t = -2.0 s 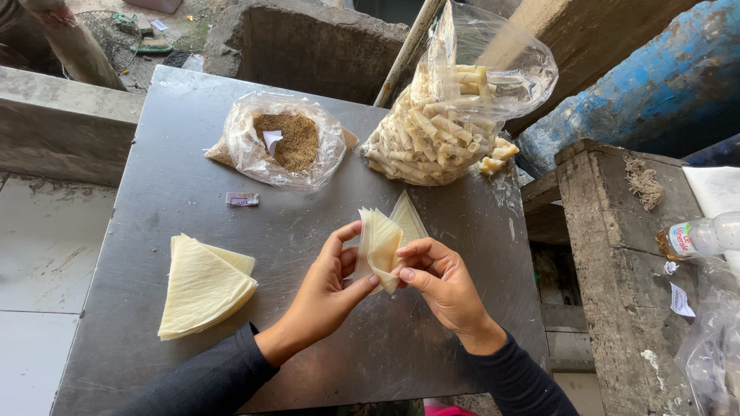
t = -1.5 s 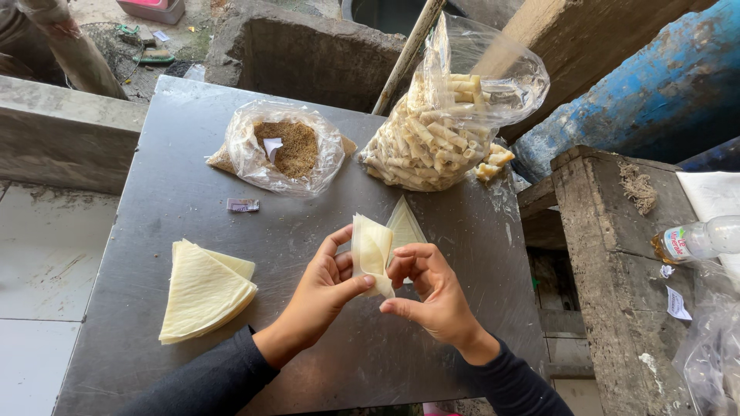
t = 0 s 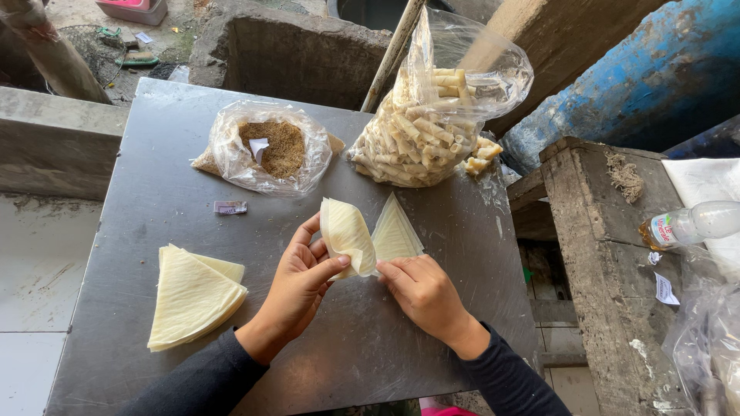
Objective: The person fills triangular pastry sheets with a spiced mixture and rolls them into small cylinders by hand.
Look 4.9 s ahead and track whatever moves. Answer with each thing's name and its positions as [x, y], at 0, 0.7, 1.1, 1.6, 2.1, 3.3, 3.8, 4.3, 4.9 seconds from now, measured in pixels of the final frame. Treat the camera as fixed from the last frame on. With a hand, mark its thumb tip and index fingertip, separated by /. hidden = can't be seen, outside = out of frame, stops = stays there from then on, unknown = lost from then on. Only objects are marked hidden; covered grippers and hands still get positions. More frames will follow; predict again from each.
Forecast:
left hand: [345, 257]/[332, 214] [346, 259]/[333, 214] [347, 259]/[335, 216] [347, 259]/[335, 215] [347, 260]/[336, 217] [347, 260]/[336, 217] [348, 259]/[337, 216] [357, 268]/[342, 220] [350, 256]/[335, 217]
right hand: [387, 280]/[380, 263] [419, 267]/[421, 245] [415, 267]/[424, 239] [418, 262]/[428, 234] [408, 280]/[395, 260] [414, 278]/[421, 254] [428, 269]/[432, 250] [416, 271]/[425, 246] [465, 236]/[469, 232]

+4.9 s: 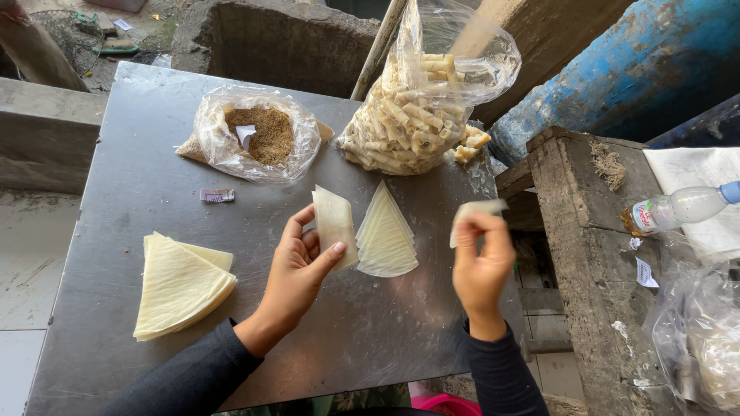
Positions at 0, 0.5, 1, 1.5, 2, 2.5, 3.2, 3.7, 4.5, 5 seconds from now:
thin bunch of triangular pastry sheets: [334, 226] [335, 226] [337, 227] [359, 240] [365, 245] [360, 254] [341, 238] [343, 238] [379, 272] [390, 273]
triangular pastry sheet: [474, 216] [381, 243] [386, 243] [387, 247] [387, 247] [387, 247] hidden hidden hidden hidden
triangular pastry sheet: hidden hidden hidden hidden hidden [422, 227] [384, 254] [384, 254] hidden hidden
left hand: [340, 244]/[325, 206] [340, 246]/[324, 205] [342, 247]/[326, 206] [345, 269]/[345, 214] [360, 270]/[355, 222] [354, 259]/[349, 222] [339, 245]/[330, 210] [340, 246]/[333, 211] [366, 275]/[363, 230] [373, 286]/[367, 232]
right hand: [455, 223]/[459, 219] [388, 270]/[382, 263] [382, 284]/[375, 275] [377, 286]/[385, 261] [375, 289]/[380, 280] [445, 235]/[445, 225] [395, 278]/[387, 272] [394, 289]/[384, 286] [395, 269]/[392, 242] [403, 261]/[407, 242]

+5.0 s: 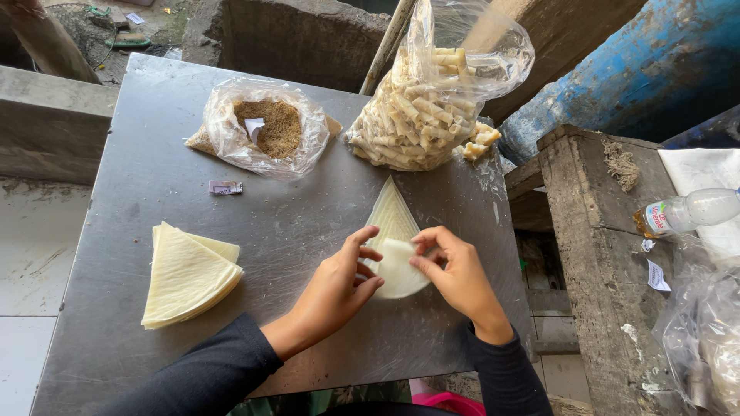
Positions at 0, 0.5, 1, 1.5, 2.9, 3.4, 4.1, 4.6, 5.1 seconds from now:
thick bunch of triangular pastry sheets: [185, 276] [185, 276] [185, 276] [185, 276] [374, 356] [444, 405] outside [395, 403] [327, 315]
triangular pastry sheet: hidden hidden hidden hidden hidden hidden hidden [400, 365] [413, 273]
left hand: [379, 282]/[375, 227] [379, 284]/[379, 231] [374, 292]/[382, 238] [279, 284]/[263, 228] [349, 341]/[354, 291] [385, 412]/[371, 347] [352, 386]/[427, 374] [355, 354]/[413, 343] [306, 307]/[333, 282]
right hand: [410, 257]/[414, 238] [410, 262]/[416, 247] [410, 268]/[416, 256] [404, 275]/[413, 259] [399, 344]/[402, 301] [423, 376]/[453, 344] outside [408, 384]/[411, 375] [426, 277]/[427, 276]

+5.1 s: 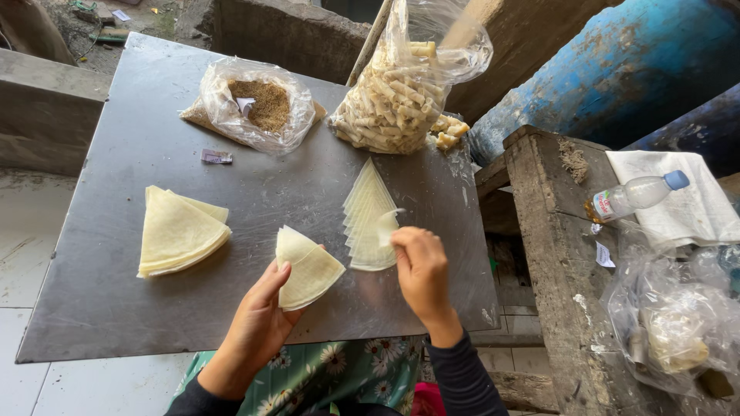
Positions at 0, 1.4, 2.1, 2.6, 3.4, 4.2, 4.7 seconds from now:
thick bunch of triangular pastry sheets: [304, 268] [310, 266] [286, 272] [294, 281] [298, 273] [305, 267] [310, 265]
triangular pastry sheet: [383, 235] [376, 242] [364, 255] [364, 255] hidden hidden hidden
triangular pastry sheet: hidden hidden [305, 272] [406, 230] [369, 255] [376, 272] hidden
left hand: [285, 264]/[310, 247] [288, 262]/[317, 248] [279, 274]/[309, 257] [291, 286]/[309, 258] [283, 272]/[309, 252] [302, 280]/[314, 249] [303, 277]/[316, 247]
right hand: [395, 240]/[395, 239] [361, 276]/[371, 253] [310, 291]/[309, 284] [411, 248]/[416, 242] [355, 287]/[362, 262] [415, 249]/[425, 246] [388, 280]/[376, 277]

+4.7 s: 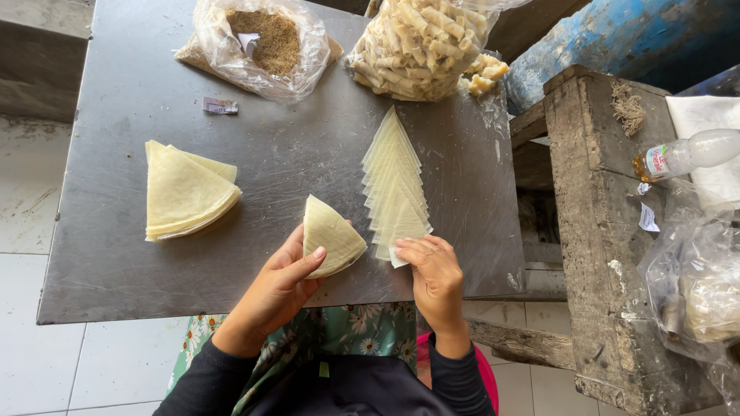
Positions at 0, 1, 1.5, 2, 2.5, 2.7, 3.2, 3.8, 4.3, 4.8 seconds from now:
triangular pastry sheet: hidden hidden hidden [337, 240] [405, 231] [410, 235] [409, 249] [403, 253] stops
left hand: [323, 250]/[336, 217] [303, 232]/[340, 225] [311, 244]/[337, 226] [321, 257]/[340, 228] [325, 260]/[339, 225] [327, 261]/[341, 227] [328, 262]/[343, 229] [309, 242]/[339, 227] [301, 244]/[335, 236] [320, 264]/[334, 229]
right hand: [412, 255]/[399, 251] [339, 279]/[335, 261] [335, 267]/[334, 261] [349, 254]/[353, 247] [421, 245]/[417, 241] [419, 260]/[413, 252] [411, 273]/[406, 265] [386, 287]/[396, 259] [332, 282]/[330, 271] [445, 231]/[454, 224]

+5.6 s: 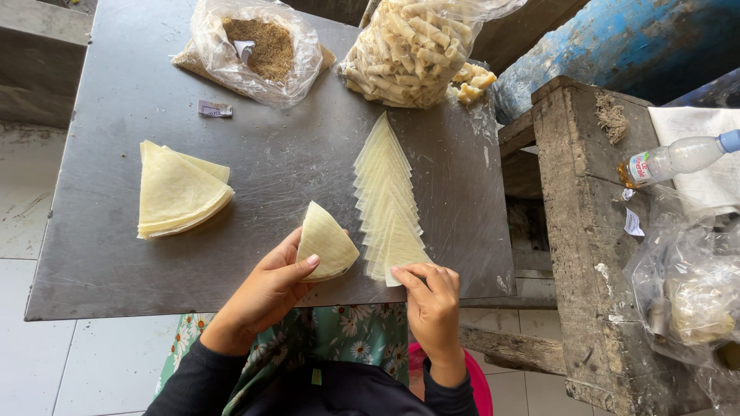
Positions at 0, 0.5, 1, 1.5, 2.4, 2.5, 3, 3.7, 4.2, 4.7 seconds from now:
thick bunch of triangular pastry sheets: [325, 243] [322, 245] [311, 251] [323, 246] [327, 245] [330, 246] [209, 182] [183, 197] stops
triangular pastry sheet: hidden hidden hidden [336, 247] [405, 258] [405, 257] [407, 271] stops
small plastic bag of paste: hidden hidden hidden hidden hidden hidden hidden [482, 125] [474, 119] [409, 236]
left hand: [318, 256]/[334, 226] [302, 241]/[331, 226] [290, 238]/[327, 236] [320, 261]/[336, 231] [319, 259]/[331, 226] [319, 259]/[331, 226] [192, 197]/[181, 166] [368, 250]/[351, 189] [394, 256]/[373, 191] [408, 276]/[365, 183]
right hand: [407, 279]/[396, 268] [383, 302]/[393, 271] [322, 273]/[315, 266] [335, 273]/[345, 267] [411, 282]/[405, 273] [406, 285]/[402, 274] [396, 316]/[407, 278] [494, 125]/[477, 95] [491, 124]/[475, 115] [430, 239]/[411, 236]

